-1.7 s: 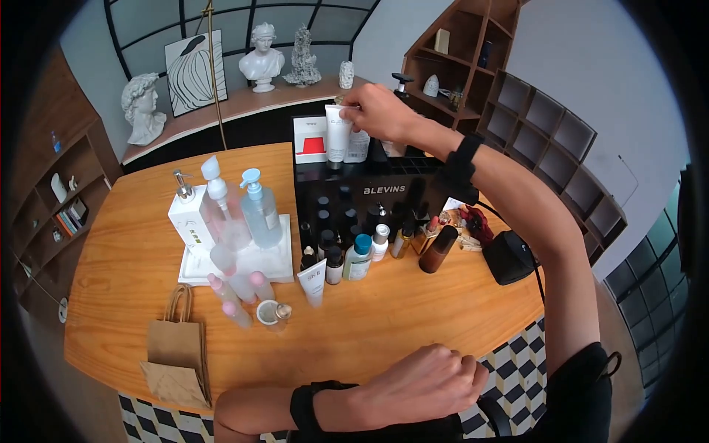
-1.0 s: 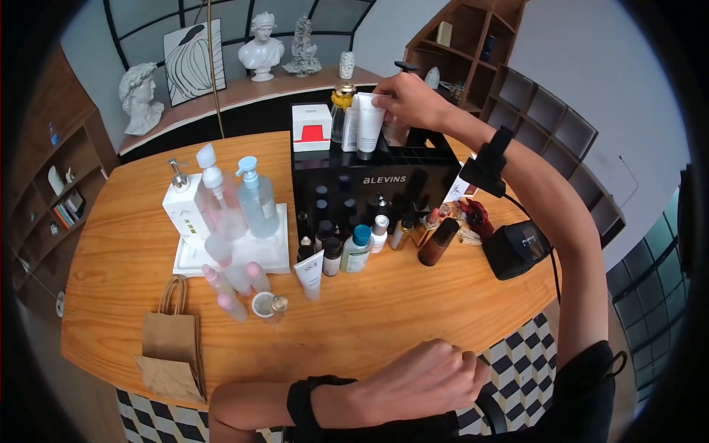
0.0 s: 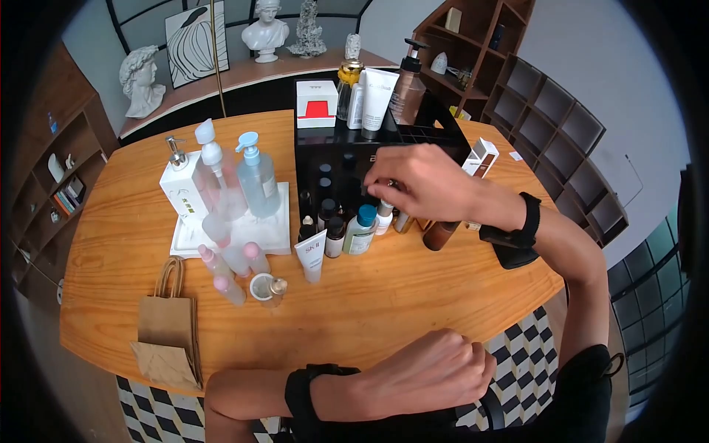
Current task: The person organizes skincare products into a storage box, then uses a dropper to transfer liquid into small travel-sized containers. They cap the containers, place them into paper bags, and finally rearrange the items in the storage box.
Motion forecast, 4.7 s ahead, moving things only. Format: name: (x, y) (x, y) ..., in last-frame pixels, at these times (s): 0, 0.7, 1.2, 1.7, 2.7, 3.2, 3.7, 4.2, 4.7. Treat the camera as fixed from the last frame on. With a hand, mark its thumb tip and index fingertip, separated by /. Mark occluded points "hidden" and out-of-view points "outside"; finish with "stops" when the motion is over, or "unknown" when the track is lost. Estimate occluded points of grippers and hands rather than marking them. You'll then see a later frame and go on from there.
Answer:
clear bottle with teal cap: (360, 231) (381, 131) (366, 107) (341, 108) (347, 110) (349, 105) stops
tall brown bottle with black cap: (439, 235) (439, 235) (439, 235) (439, 235) (439, 235) (439, 235) (439, 235) (447, 228) (494, 108)
left hand: (460, 363)/(456, 356) (461, 366)/(456, 359) (462, 366)/(459, 359) (459, 362)/(452, 357) (457, 362)/(454, 354) (458, 364)/(451, 360) (452, 365)/(450, 358) (454, 360)/(451, 353) (471, 349)/(463, 333)
right hand: (379, 189)/(377, 182) (401, 93)/(396, 71) (370, 87)/(378, 71) (340, 85)/(342, 70) (347, 86)/(344, 72) (337, 146)/(327, 141) (410, 175)/(409, 172) (448, 224)/(454, 204) (502, 95)/(500, 87)

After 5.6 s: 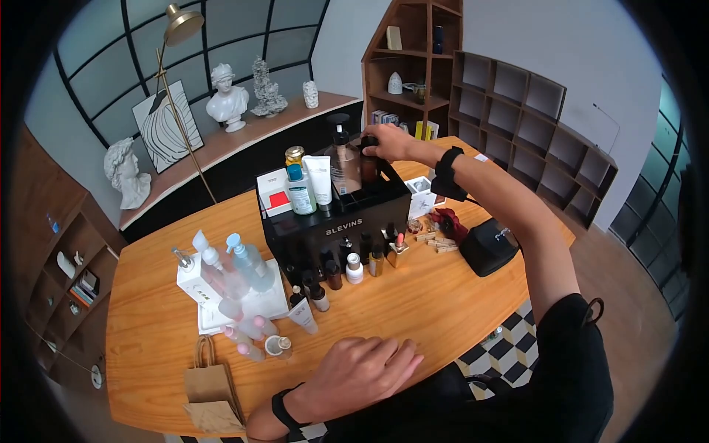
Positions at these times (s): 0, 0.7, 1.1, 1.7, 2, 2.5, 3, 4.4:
lipstick with gold base: (399, 251) (399, 251) (396, 250) (399, 180) (374, 156) (369, 172) (355, 173) (355, 173)
white SK-II tube: (304, 316) (304, 316) (304, 316) (304, 316) (304, 316) (304, 316) (304, 316) (326, 190)
left hand: (414, 361)/(405, 350) (424, 379)/(413, 367) (421, 378)/(413, 365) (413, 364)/(405, 350) (408, 366)/(400, 351) (411, 368)/(400, 350) (415, 371)/(404, 357) (416, 381)/(401, 365)
right hand: (364, 155)/(364, 138) (403, 240)/(412, 235) (393, 248)/(406, 244) (402, 164)/(412, 170) (373, 145)/(390, 145) (369, 168)/(385, 168) (411, 294)/(403, 279) (322, 172)/(326, 167)

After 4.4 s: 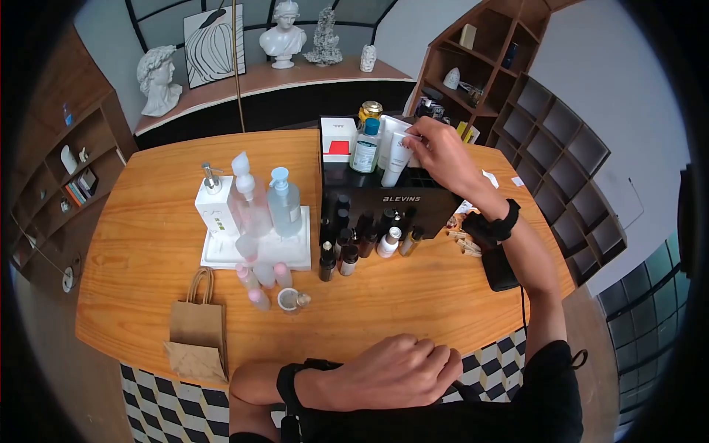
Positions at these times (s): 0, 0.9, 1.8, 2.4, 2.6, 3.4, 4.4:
small dark bottle with white label: (348, 260) (348, 260) (381, 208) (366, 163) (363, 166) (348, 161) (349, 157)
small black bottle: (327, 265) (327, 265) (356, 196) (345, 150) (343, 153) (331, 151) (335, 140)
right hand: (407, 139)/(411, 135) (352, 272)/(334, 249) (377, 192)/(375, 165) (356, 147)/(356, 128) (350, 149)/(351, 131) (347, 142)/(342, 130) (374, 244)/(354, 221)

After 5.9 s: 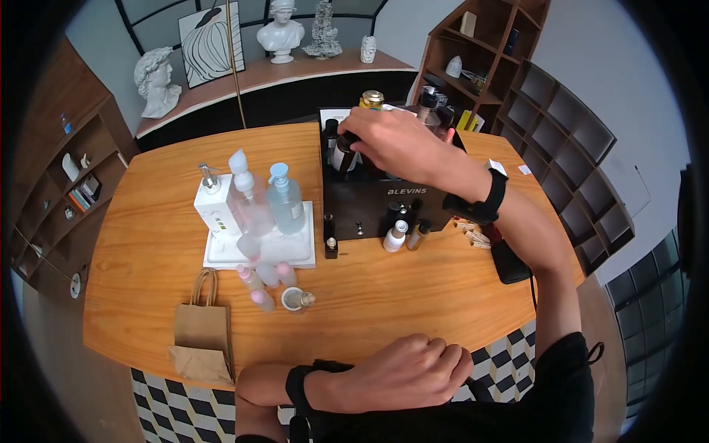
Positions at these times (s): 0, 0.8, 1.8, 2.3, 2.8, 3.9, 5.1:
small white bottle: (395, 237) (395, 237) (395, 237) (396, 238) (393, 245) (354, 164) (354, 161)
slim yellow bottle with black cap: (418, 235) (418, 235) (418, 235) (413, 244) (412, 256) (375, 170) (389, 161)
right hand: (356, 146)/(345, 130) (370, 141)/(363, 123) (421, 237)/(415, 219) (407, 237)/(401, 220) (404, 244)/(401, 229) (369, 163)/(359, 145) (346, 250)/(331, 240)

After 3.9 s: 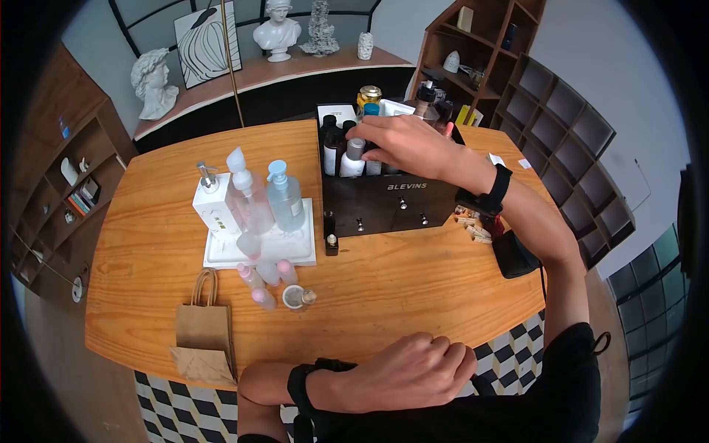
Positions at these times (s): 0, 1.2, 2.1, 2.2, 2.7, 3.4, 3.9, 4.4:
slim yellow bottle with black cap: (374, 165) (388, 156) stops
tiny dark bottle with gold cap: (331, 244) (330, 246) (345, 159) (341, 155) (332, 166) stops
left hand: (451, 367)/(447, 353) (450, 366)/(451, 351) (453, 368)/(446, 357) (452, 367)/(445, 358) (452, 368)/(448, 356) (451, 336)/(446, 321) (468, 339)/(463, 323) (455, 333)/(449, 323)
right hand: (367, 159)/(357, 141) (346, 247)/(331, 237) (353, 164)/(347, 147) (348, 153)/(342, 142) (336, 160)/(330, 148) (379, 304)/(372, 296) (391, 297)/(393, 279) (370, 309)/(362, 281)

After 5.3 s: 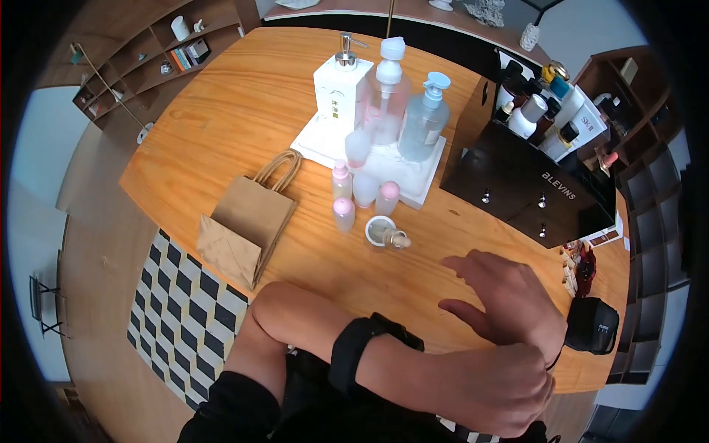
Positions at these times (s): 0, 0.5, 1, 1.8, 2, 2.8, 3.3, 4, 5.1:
small frosted travel bottle: (345, 216) (345, 216) (345, 216) (343, 210) (341, 230) (346, 282) (339, 288) (346, 292) (345, 281)
small pink bottle cap: (343, 206) (343, 206) (343, 206) (341, 202) (336, 213) (361, 276) (352, 294) (362, 301) (437, 234)
left hand: (518, 405)/(519, 388) (510, 399)/(529, 385) (383, 377)/(416, 365) (352, 226)/(331, 211) (344, 237)/(325, 227) (347, 289)/(331, 280) (344, 295)/(333, 277) (355, 298)/(343, 282) (348, 293)/(338, 272)
right hand: (450, 305)/(452, 262) (509, 265)/(510, 235) (499, 290)/(504, 255) (450, 285)/(453, 249) (406, 275)/(408, 246) (348, 274)/(359, 258) (354, 304)/(354, 284) (361, 299)/(360, 283) (438, 225)/(436, 219)

